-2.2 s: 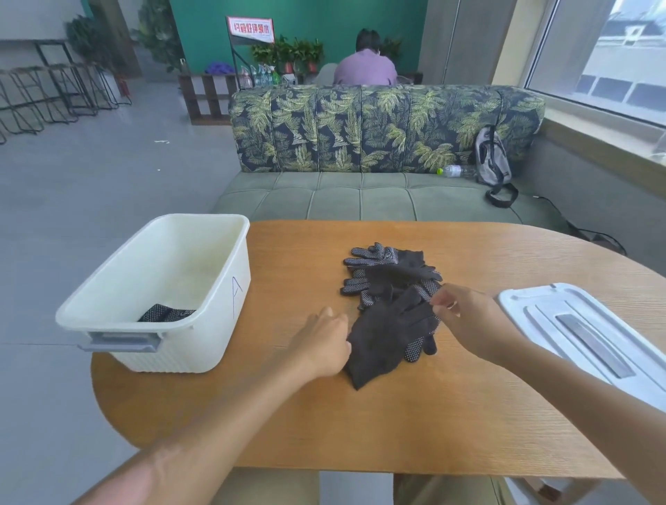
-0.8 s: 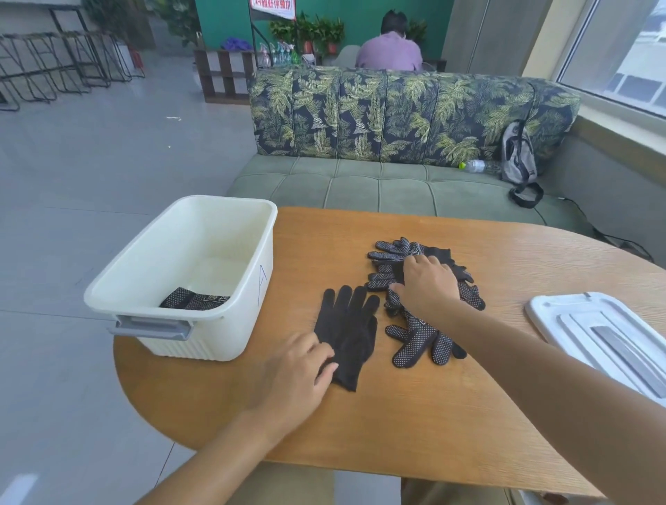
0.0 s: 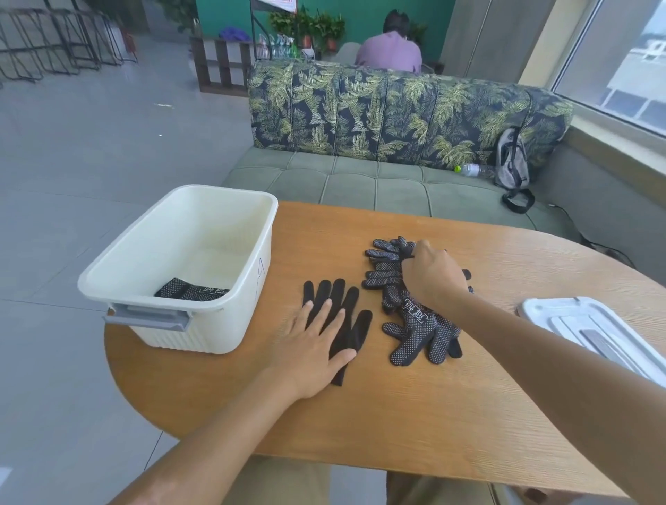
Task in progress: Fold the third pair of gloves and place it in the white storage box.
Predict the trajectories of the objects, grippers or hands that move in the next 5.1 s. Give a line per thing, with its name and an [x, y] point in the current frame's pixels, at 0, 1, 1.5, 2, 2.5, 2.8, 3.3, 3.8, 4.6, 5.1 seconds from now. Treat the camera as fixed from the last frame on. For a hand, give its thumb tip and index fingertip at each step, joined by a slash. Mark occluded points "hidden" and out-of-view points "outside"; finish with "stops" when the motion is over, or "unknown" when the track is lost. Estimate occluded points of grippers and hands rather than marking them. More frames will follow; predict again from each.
black dotted work glove: [335, 321] [330, 329] [330, 329] [330, 329] [323, 351] [328, 368] [317, 372] [321, 372] [327, 347] [326, 341]
black dotted work glove: [416, 273] [354, 230] [352, 240] [343, 233] [326, 303] [322, 310] [328, 322] [328, 320] [327, 318] [323, 315]
left hand: [352, 347]/[342, 305] [313, 321]/[318, 308] [310, 363]/[322, 353] [312, 373]/[328, 357] [312, 374]/[326, 359] [313, 376]/[325, 361] [308, 374]/[299, 360] [315, 380]/[313, 358] [319, 354]/[313, 337] [315, 339]/[301, 330]
right hand: [417, 259]/[419, 258] [363, 198]/[363, 191] [376, 230]/[357, 221] [357, 199]/[366, 211] [344, 290]/[344, 296] [335, 338]/[333, 334] [337, 363]/[330, 358] [338, 373]/[327, 356] [342, 350]/[345, 353] [340, 341]/[349, 337]

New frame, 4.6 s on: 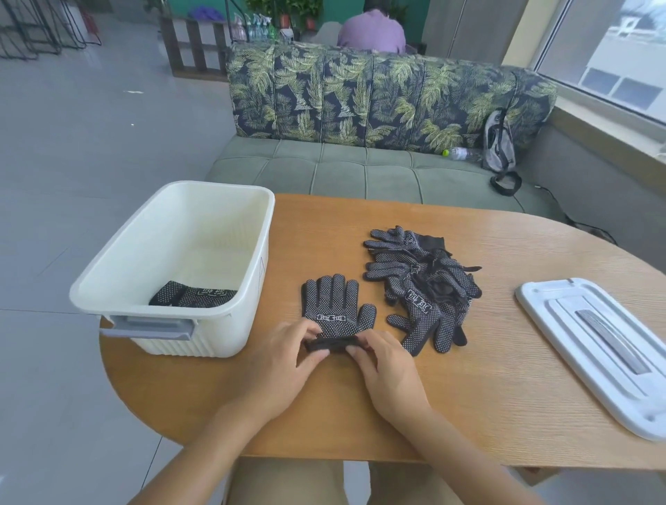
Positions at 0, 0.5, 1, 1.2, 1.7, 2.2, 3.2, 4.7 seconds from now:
black dotted work glove: [335, 344] [332, 337] [335, 340] [334, 340] [336, 334] [336, 318] [336, 315] [334, 311]
black dotted work glove: [334, 314] [327, 311] [331, 309] [331, 308] [337, 307] [338, 301] stops
left hand: [328, 352]/[321, 335] [322, 336]/[307, 328] [320, 333]/[320, 323] [322, 342]/[321, 322] [330, 333]/[322, 325] [327, 313]/[311, 325] [325, 331]/[324, 309] [325, 296]/[316, 283]
right hand: [351, 346]/[354, 349] [348, 337]/[357, 332] [356, 346]/[349, 328] [354, 357]/[350, 328] [361, 339]/[358, 329] [352, 310]/[358, 307] [361, 328]/[355, 308] [338, 299]/[338, 280]

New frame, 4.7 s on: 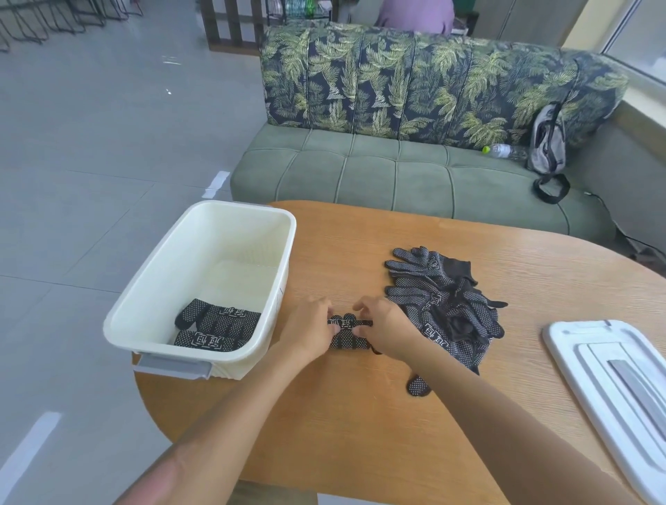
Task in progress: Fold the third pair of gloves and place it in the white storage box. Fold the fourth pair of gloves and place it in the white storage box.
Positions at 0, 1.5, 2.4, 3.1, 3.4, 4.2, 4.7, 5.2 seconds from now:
black dotted work glove: [349, 337] [317, 246] [245, 281] [240, 297] hidden hidden hidden hidden
black dotted work glove: [349, 332] [314, 242] [242, 278] [236, 295] stops
left hand: [340, 324]/[333, 308] [292, 228]/[290, 222] [222, 269]/[231, 268] [229, 293]/[226, 287] [225, 280]/[222, 268] [333, 306]/[320, 311] [398, 359]/[383, 364] [387, 364]/[373, 369]
right hand: [353, 328]/[355, 306] [327, 231]/[324, 222] [254, 261]/[250, 260] [255, 282]/[251, 282] [239, 267]/[249, 262] [443, 318]/[439, 312] [471, 331]/[472, 323] [456, 311]/[456, 314]

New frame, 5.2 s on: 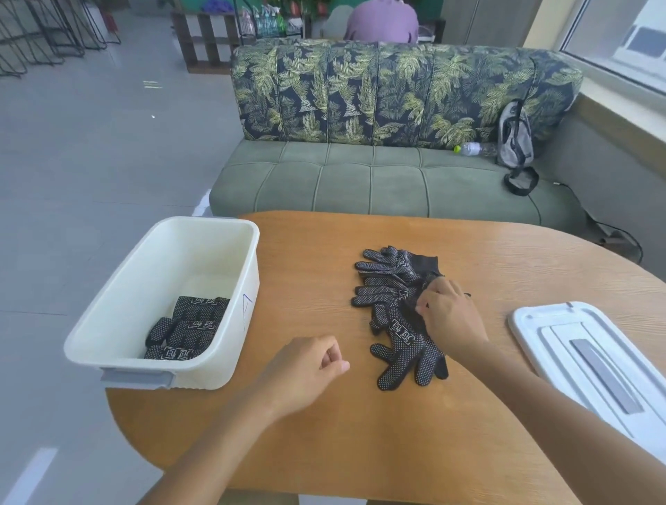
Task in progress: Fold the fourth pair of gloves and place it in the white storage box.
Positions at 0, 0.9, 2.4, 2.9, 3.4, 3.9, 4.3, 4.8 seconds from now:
black dotted work glove: hidden [359, 271] [315, 331] [313, 333] [296, 358] [294, 377] [299, 379] [300, 379]
black dotted work glove: hidden [390, 297] [383, 296] [343, 240] [311, 307] [308, 327] [310, 331] [309, 332]
left hand: [348, 360]/[336, 367] [341, 282]/[342, 294] [303, 371]/[317, 395] [292, 380]/[304, 359] [275, 366]/[285, 351] [270, 347]/[285, 327] [277, 371]/[286, 349] [280, 382]/[296, 359]
right hand: [420, 304]/[421, 307] [386, 233]/[383, 244] [388, 279]/[394, 261] [360, 214]/[352, 213] [321, 337]/[315, 329] [314, 353]/[307, 346] [324, 374]/[308, 364] [318, 373]/[318, 369]

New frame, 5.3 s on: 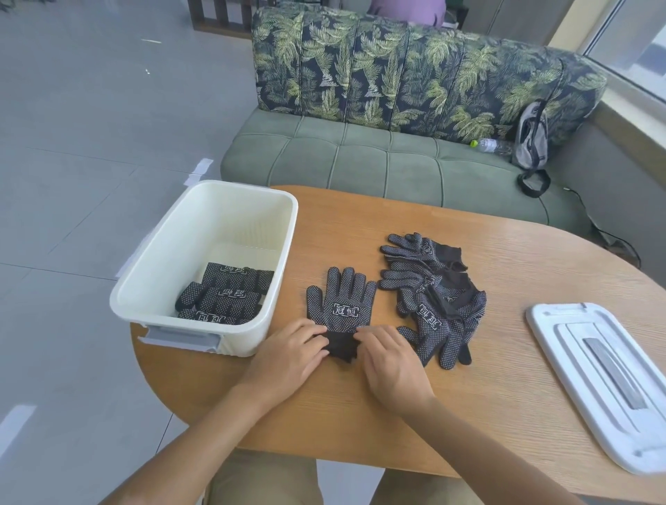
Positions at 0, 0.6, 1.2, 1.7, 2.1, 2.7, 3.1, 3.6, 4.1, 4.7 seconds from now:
black dotted work glove: [341, 350] [343, 358] [340, 339] [342, 342] [341, 341] [343, 321] [343, 315] [343, 319] [344, 329] [343, 310]
left hand: [325, 348]/[324, 342] [338, 366]/[334, 351] [331, 337]/[324, 330] [329, 338]/[329, 330] [338, 356]/[333, 330] [335, 319]/[330, 314] [333, 313]/[326, 303] [333, 333]/[332, 311] [333, 348]/[331, 324] [337, 297]/[321, 293]
right hand: [366, 349]/[358, 337] [362, 361]/[355, 352] [353, 333]/[361, 327] [358, 356]/[353, 337] [363, 352]/[356, 345] [355, 321]/[362, 323] [353, 310]/[365, 305] [367, 333]/[357, 320] [370, 347]/[358, 331] [355, 300]/[364, 297]

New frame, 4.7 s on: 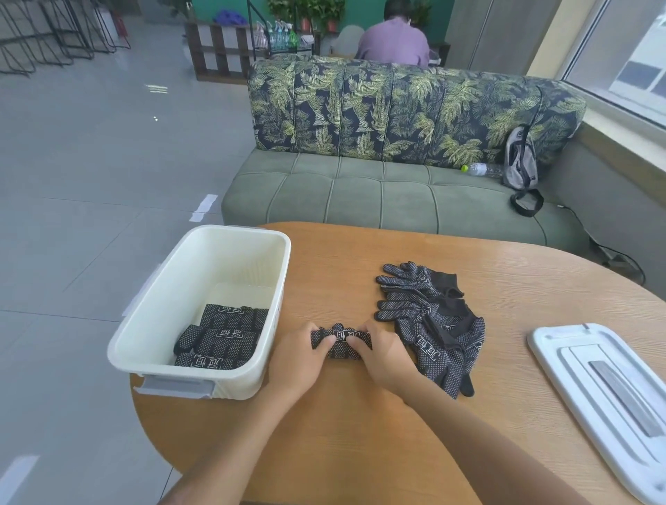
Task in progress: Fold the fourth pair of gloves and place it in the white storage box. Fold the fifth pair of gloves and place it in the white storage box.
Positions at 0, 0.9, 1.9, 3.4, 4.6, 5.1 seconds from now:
black dotted work glove: [340, 345] [347, 347] [349, 298] [240, 279] hidden hidden
black dotted work glove: [340, 340] [347, 343] [348, 295] [239, 277] [232, 297] [232, 297]
left hand: [333, 332]/[317, 329] [335, 332]/[335, 322] [320, 281]/[329, 275] [223, 268]/[232, 265] [230, 276]/[231, 274] [302, 304]/[299, 308]
right hand: [351, 335]/[360, 331] [347, 340]/[351, 327] [352, 290]/[352, 278] [258, 265]/[249, 267] [253, 265]/[253, 263] [379, 327]/[375, 325]

